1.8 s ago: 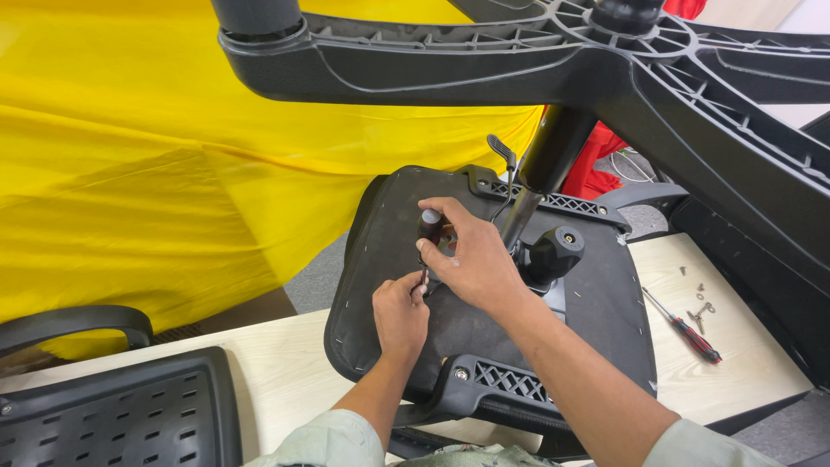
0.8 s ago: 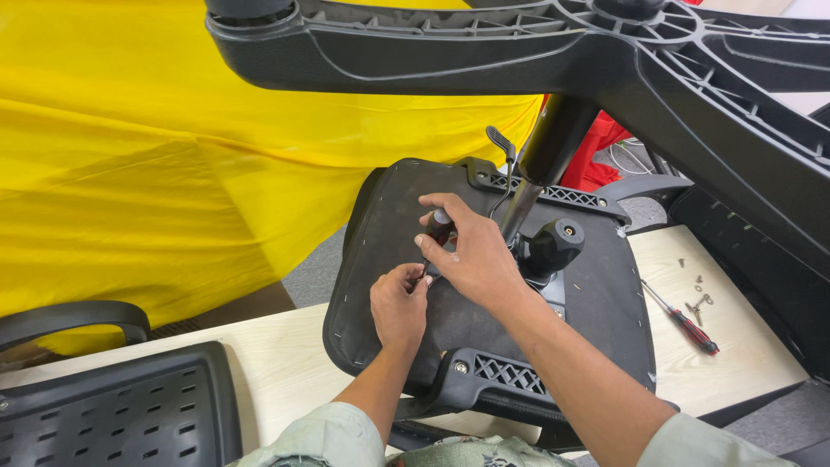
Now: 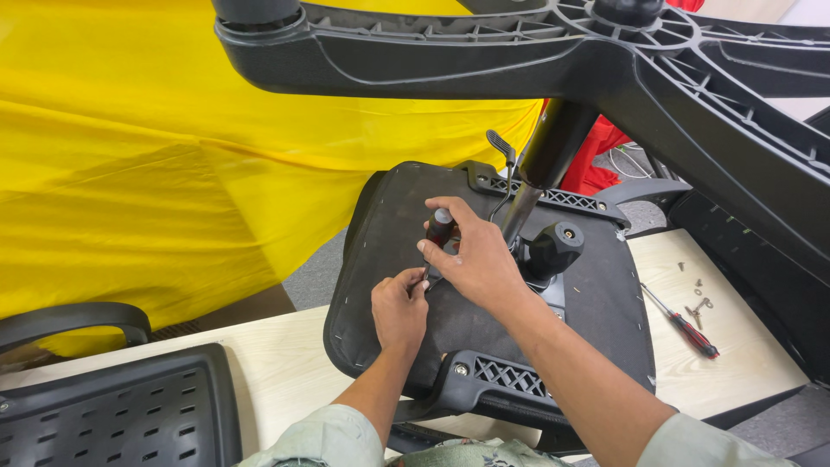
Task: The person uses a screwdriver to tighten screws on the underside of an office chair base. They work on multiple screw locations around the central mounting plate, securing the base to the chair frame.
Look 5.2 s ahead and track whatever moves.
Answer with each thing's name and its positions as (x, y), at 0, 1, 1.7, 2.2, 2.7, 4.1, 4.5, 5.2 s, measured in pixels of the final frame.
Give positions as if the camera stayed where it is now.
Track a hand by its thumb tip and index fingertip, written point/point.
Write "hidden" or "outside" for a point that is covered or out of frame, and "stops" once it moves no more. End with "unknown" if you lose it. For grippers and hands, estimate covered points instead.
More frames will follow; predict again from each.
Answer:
right hand: (424, 249)/(430, 205) (424, 236)/(430, 203) (426, 230)/(435, 200) (424, 230)/(440, 211) (434, 230)/(435, 190) (432, 233)/(434, 202) (435, 231)/(457, 219) (435, 234)/(436, 203)

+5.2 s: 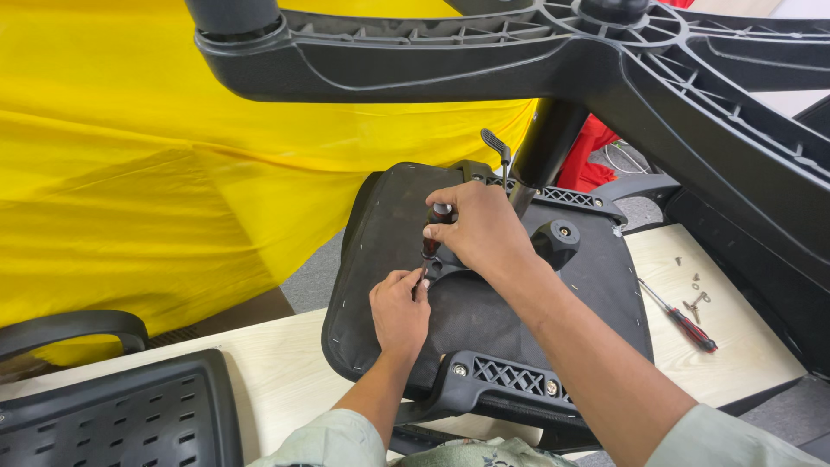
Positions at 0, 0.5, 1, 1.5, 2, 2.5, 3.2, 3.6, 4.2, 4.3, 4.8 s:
screwdriver with red and black handle: (432, 243) (432, 242) (436, 245) (435, 249) (433, 246) (433, 240) (434, 243) (431, 246) (438, 250) (441, 251) (481, 282)
left hand: (425, 282)/(423, 271) (424, 284)/(422, 273) (431, 287)/(414, 266) (442, 292)/(384, 264) (439, 295)/(404, 272) (433, 288)/(418, 283) (441, 295)/(366, 258) (441, 295)/(370, 261) (442, 295)/(372, 264) (443, 295)/(373, 265) (438, 291)/(407, 264)
right hand: (431, 234)/(432, 203) (438, 229)/(425, 194) (436, 232)/(444, 204) (427, 243)/(432, 213) (418, 233)/(443, 221) (424, 233)/(433, 194) (435, 243)/(432, 223) (425, 237)/(431, 214) (419, 236)/(458, 227) (424, 232)/(469, 225) (493, 271)/(496, 283)

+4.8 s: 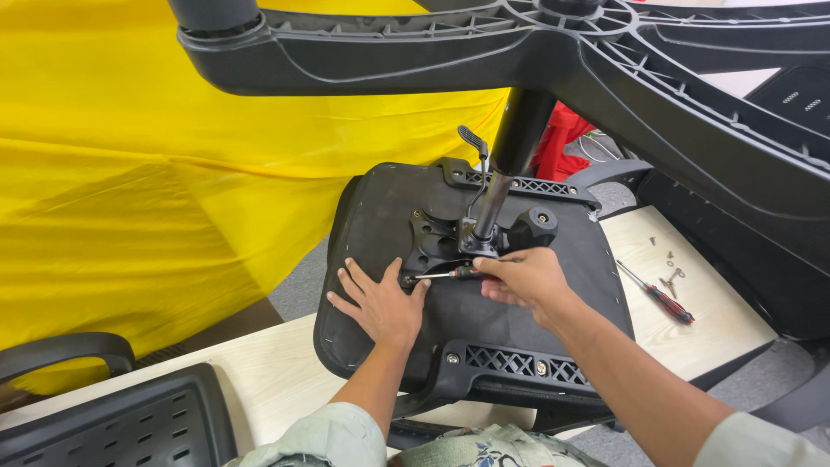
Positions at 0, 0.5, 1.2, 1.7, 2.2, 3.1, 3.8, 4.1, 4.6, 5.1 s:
screwdriver with red and black handle: (467, 272) (490, 301) (488, 299) (489, 305) (491, 305) (495, 300) (501, 293) (500, 297) (492, 298) (535, 300)
left hand: (427, 285)/(395, 261) (424, 279)/(401, 263) (421, 278)/(401, 265) (438, 278)/(402, 245) (426, 274)/(413, 275) (460, 249)/(469, 269) (461, 270)/(464, 280) (456, 271)/(463, 288) (449, 275)/(455, 294) (501, 278)/(499, 297)
right hand: (478, 262)/(482, 273) (509, 304)/(499, 318) (512, 301)/(500, 318) (516, 302)/(501, 321) (518, 304)/(505, 321) (520, 313)/(516, 308) (539, 289)/(531, 300) (535, 292)/(532, 303) (534, 295)/(525, 305) (568, 293)/(554, 304)

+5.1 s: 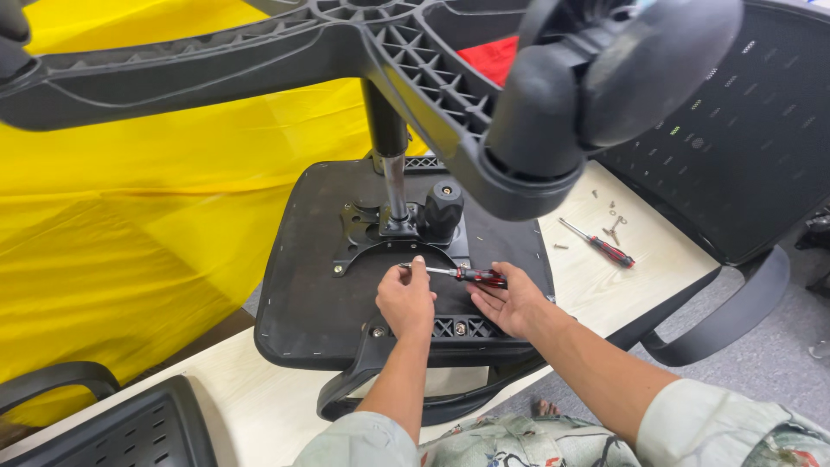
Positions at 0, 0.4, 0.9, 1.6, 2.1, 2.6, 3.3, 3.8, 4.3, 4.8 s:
screwdriver with red and black handle: (460, 274) (519, 268) (579, 262) (634, 264) (633, 265) (645, 252) (642, 223) (667, 235) (642, 259) (620, 269)
small metal screw: (616, 239) (616, 239) (616, 239) (616, 239) (616, 239) (616, 239) (626, 228) (633, 220) (610, 218) (586, 225)
left hand: (418, 257)/(421, 276) (486, 248)/(490, 261) (548, 243)/(548, 251) (587, 232)/(587, 238) (591, 222)/(588, 224) (583, 221)/(575, 225) (602, 267)/(572, 244) (585, 234)/(577, 235) (609, 223)/(611, 214) (590, 230)/(585, 219)
right hand: (496, 263)/(486, 275) (553, 259)/(546, 272) (610, 251)/(601, 257) (644, 226)/(643, 230) (630, 224)/(631, 230) (625, 221)/(627, 224) (610, 214)/(612, 209) (634, 211)/(637, 214) (623, 223)/(619, 226) (598, 230)/(592, 232)

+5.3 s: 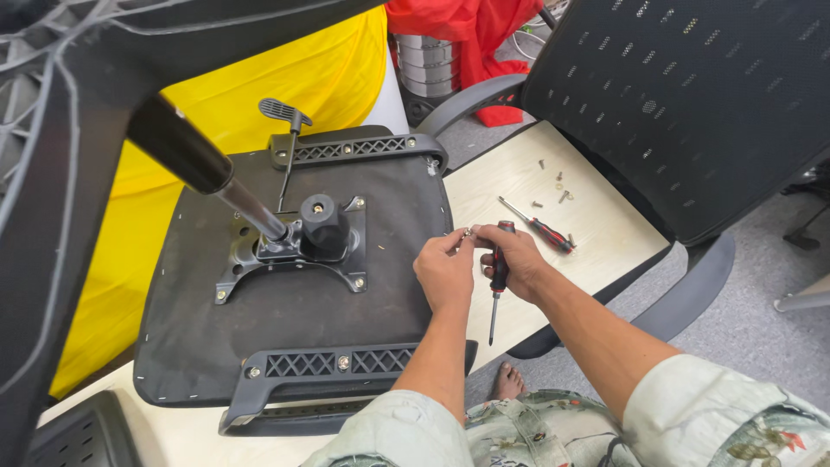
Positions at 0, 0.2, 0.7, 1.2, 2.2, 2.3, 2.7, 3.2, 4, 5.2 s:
screwdriver with red and black handle: (498, 280) (484, 286) (448, 283) (387, 272) (325, 328) (319, 331) (315, 329) (321, 329) (325, 329) (302, 272)
black office chair with wheeled base: (278, 235) (278, 235) (278, 235) (278, 235) (265, 235) (267, 238) (272, 233) (274, 236) (271, 239) (296, 233)
small metal screw: (467, 233) (446, 242) (402, 258) (360, 274) hidden hidden hidden hidden hidden hidden
left hand: (469, 235)/(461, 228) (448, 242)/(441, 241) (402, 258)/(397, 255) (339, 277)/(336, 277) (248, 303)/(190, 293) (244, 304)/(190, 289) (200, 300)/(161, 310) (190, 306)/(182, 337) (185, 316)/(184, 357) (264, 305)/(228, 269)
right hand: (477, 229)/(478, 235) (451, 240)/(451, 240) (404, 258)/(408, 257) (360, 280)/(369, 274) (274, 324)/(278, 313) (268, 325)/(272, 313) (273, 324)/(277, 316) (275, 324)/(287, 316) (279, 327)/(292, 318) (260, 267)/(271, 261)

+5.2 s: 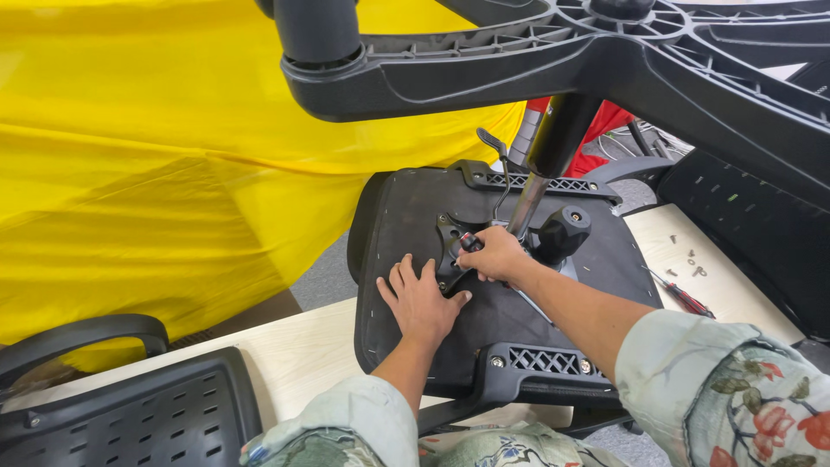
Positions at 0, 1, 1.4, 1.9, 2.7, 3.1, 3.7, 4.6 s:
screwdriver with red and black handle: (503, 275) (489, 260) (480, 238) (493, 250) hidden hidden (513, 297) (551, 349)
left hand: (468, 299)/(430, 261) (459, 283)/(440, 269) (457, 284)/(436, 268) (455, 273)/(435, 268) (551, 102)/(529, 72) (547, 85)/(549, 74) (512, 105)/(520, 80) (426, 243)/(409, 228)
right hand: (462, 264)/(467, 260) (458, 266)/(466, 264) (456, 240)/(462, 242) (450, 230)/(456, 236) (461, 260)/(466, 247) (464, 256)/(470, 241) (471, 252)/(473, 258) (539, 276)/(554, 294)

